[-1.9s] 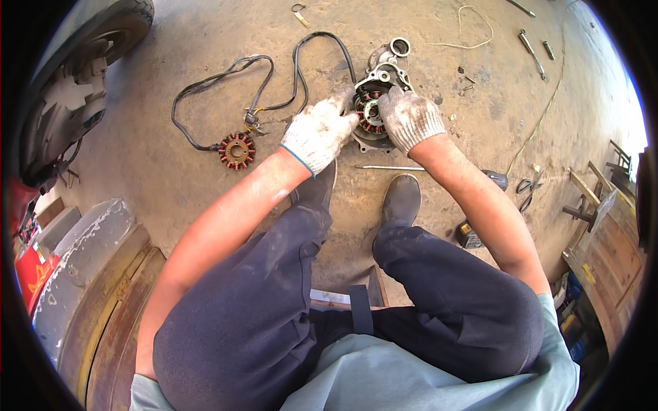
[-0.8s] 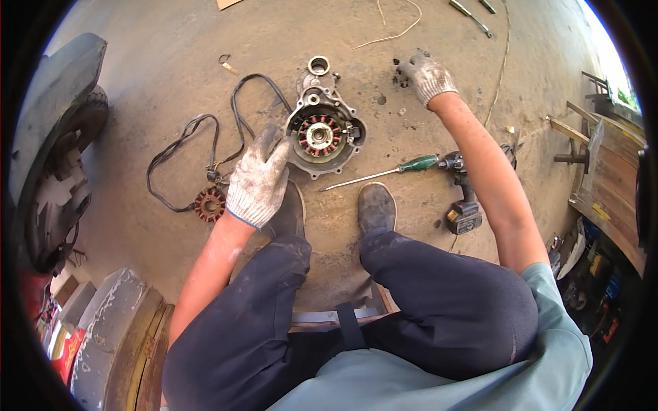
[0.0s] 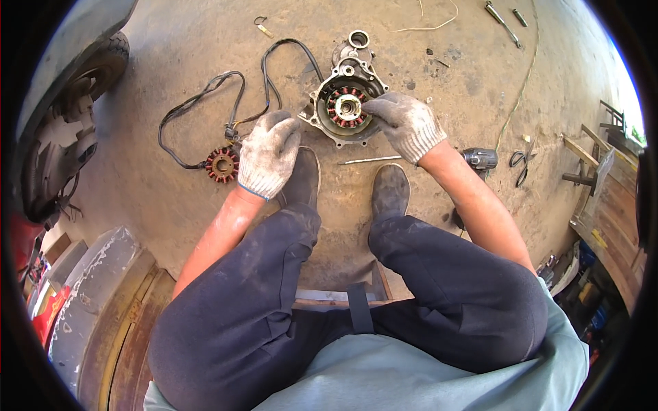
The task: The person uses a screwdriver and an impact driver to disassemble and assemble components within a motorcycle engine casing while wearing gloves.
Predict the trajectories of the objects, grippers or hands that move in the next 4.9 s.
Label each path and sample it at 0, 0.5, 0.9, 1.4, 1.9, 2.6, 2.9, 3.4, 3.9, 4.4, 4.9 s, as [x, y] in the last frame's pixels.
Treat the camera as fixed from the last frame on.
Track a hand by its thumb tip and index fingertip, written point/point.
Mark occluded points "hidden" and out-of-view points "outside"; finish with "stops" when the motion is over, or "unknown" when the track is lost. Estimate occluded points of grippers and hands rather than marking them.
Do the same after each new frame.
small dark bolt: [443, 63] [443, 63] [443, 63] [443, 63] [443, 63] [443, 63] [443, 63] [443, 63] [443, 63] [439, 68] [434, 73]
left hand: [295, 134]/[295, 121] [290, 141]/[290, 131] [288, 144]/[287, 133] [285, 147]/[283, 135] [287, 145]/[286, 135] [292, 144]/[290, 133] [307, 129]/[304, 107] [307, 131]/[312, 112] [311, 135]/[314, 115] [311, 133]/[309, 119] [317, 137]/[313, 124]
right hand: [379, 117]/[370, 105] [373, 113]/[363, 109] [370, 112]/[361, 109] [369, 118]/[363, 114] [365, 116]/[367, 113] [362, 115]/[365, 113] [363, 113]/[366, 113] [360, 115]/[361, 112] [360, 114]/[360, 111] [433, 52]/[431, 48] [437, 75]/[436, 69]

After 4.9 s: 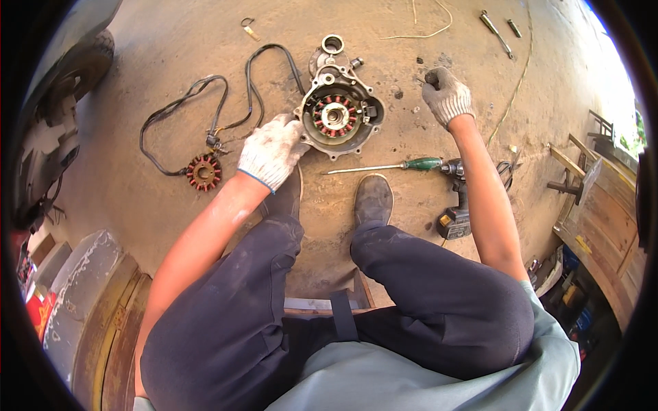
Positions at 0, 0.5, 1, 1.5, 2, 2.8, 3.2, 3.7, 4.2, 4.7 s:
right hand: [424, 83]/[423, 76] [340, 126]/[334, 116] [345, 122]/[338, 118] [336, 125]/[333, 121] [336, 121]/[337, 118] [337, 123]/[338, 119] [335, 125]/[336, 120] [334, 126]/[333, 120] [340, 121]/[343, 117] [348, 106]/[355, 97]

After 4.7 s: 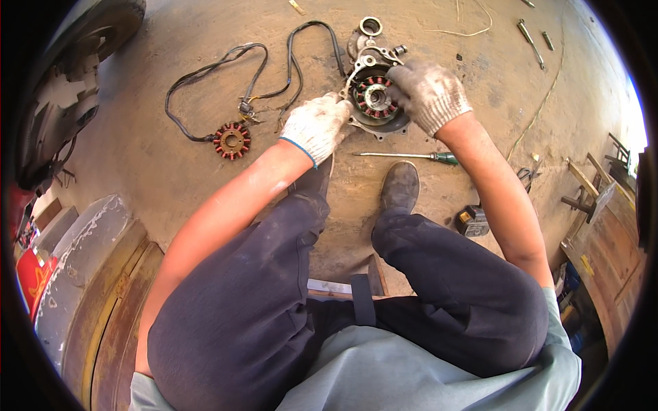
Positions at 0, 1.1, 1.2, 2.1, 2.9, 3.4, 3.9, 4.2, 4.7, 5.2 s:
metal engine casing with stator: [376, 92] [381, 86] [380, 81] [384, 80] [381, 86] stops
long socket bit: [398, 51] [398, 51] [398, 51] [398, 51] [398, 51] [398, 51] [398, 51] [398, 51] [398, 51] [421, 48]
left hand: [344, 128]/[342, 112] [344, 123]/[347, 109] [345, 119]/[347, 104] [349, 118]/[350, 113] [342, 121]/[344, 113] [344, 122]/[346, 113] [345, 123]/[346, 111] [342, 124]/[347, 112] [339, 118]/[339, 112] [326, 125]/[332, 103]
right hand: [393, 90]/[400, 83] [381, 99]/[389, 83] [383, 99]/[388, 89] [387, 102]/[388, 98] [407, 80]/[408, 80] [393, 86]/[394, 82] [395, 96]/[399, 93] [394, 98]/[398, 97] [412, 31]/[400, 23] [430, 66]/[433, 59]

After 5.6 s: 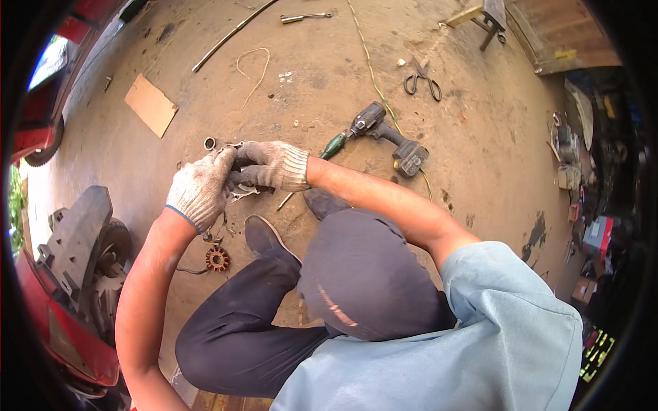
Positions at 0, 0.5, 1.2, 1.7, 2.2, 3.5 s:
black cordless impact driver: [380, 128] [380, 128] [391, 124] [358, 120] [289, 200] [299, 156]
long socket bit: [249, 138] [257, 182] [141, 209] [219, 207] [261, 206] hidden
left hand: [230, 179]/[231, 152] [258, 188]/[250, 175] [157, 204]/[164, 174] [286, 217]/[289, 199] [262, 221]/[257, 193] [280, 165]/[265, 147]
right hand: [233, 176]/[232, 176] [316, 128]/[320, 121] [393, 150]/[386, 132] [365, 162]/[342, 135] [299, 234]/[281, 208] [306, 179]/[297, 165]

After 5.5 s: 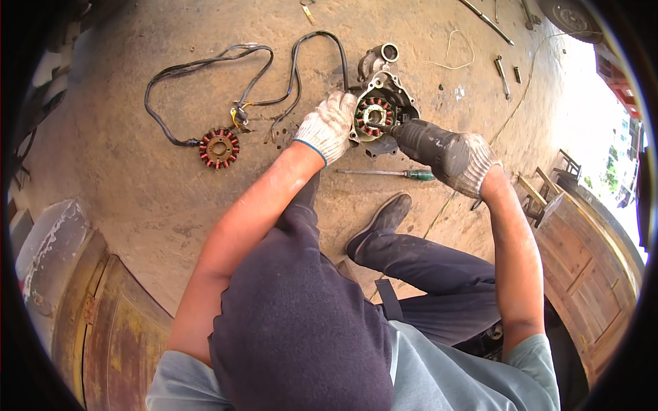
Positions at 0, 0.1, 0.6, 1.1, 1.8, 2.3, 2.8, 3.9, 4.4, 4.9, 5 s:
black cordless impact driver: [430, 147] [431, 148] [425, 155] [424, 155] [455, 157] [449, 141] [446, 137] [443, 139] [457, 164] [454, 161] [444, 156]
long socket bit: [378, 126] [379, 126] [377, 128] [391, 125] [410, 123] [397, 116] [390, 116] [394, 116] [404, 126] [413, 137] [389, 130]
left hand: [344, 127]/[347, 94] [348, 135]/[351, 96] [345, 133]/[350, 94] [376, 129]/[378, 122] [414, 153]/[402, 115] [365, 133]/[348, 84] [348, 145]/[340, 99] [388, 145]/[379, 107] [427, 160]/[412, 135] [391, 154]/[395, 117] [360, 136]/[369, 88]
right hand: [437, 164]/[441, 151] [439, 168]/[445, 157] [434, 167]/[432, 144] [434, 172]/[431, 147] [447, 172]/[448, 153] [453, 160]/[457, 149] [448, 157]/[448, 144] [445, 160]/[450, 151] [456, 181]/[457, 164] [448, 177]/[448, 162] [447, 176]/[450, 162]

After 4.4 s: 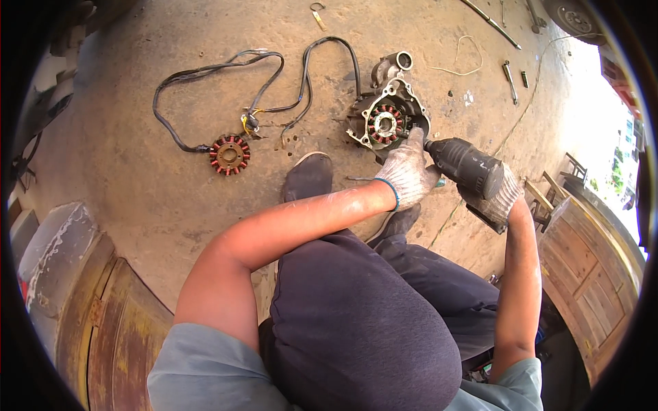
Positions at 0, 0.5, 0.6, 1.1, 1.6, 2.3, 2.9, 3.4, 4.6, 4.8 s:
black cordless impact driver: [466, 171] [462, 167] [452, 163] [450, 160] [447, 160] [444, 161] [453, 173] [447, 169] [436, 169] [453, 172]
long socket bit: [413, 133] [422, 144] [398, 136] [406, 138] [405, 136] [401, 138] hidden hidden hidden hidden
left hand: [436, 167]/[421, 142] [400, 162]/[404, 124] [369, 143]/[378, 95] [348, 151]/[342, 114] [352, 152]/[348, 129] [346, 156]/[344, 129] [413, 169]/[418, 138] [406, 169]/[404, 130] [399, 167]/[397, 134] [417, 169]/[413, 141]
right hand: [465, 188]/[465, 171] [456, 184]/[457, 168] [456, 182]/[458, 169] [449, 180]/[457, 170] [448, 181]/[456, 172] [446, 179]/[452, 170] [453, 189]/[452, 171] [442, 185]/[442, 170] [444, 184]/[438, 151] [454, 189]/[451, 160]

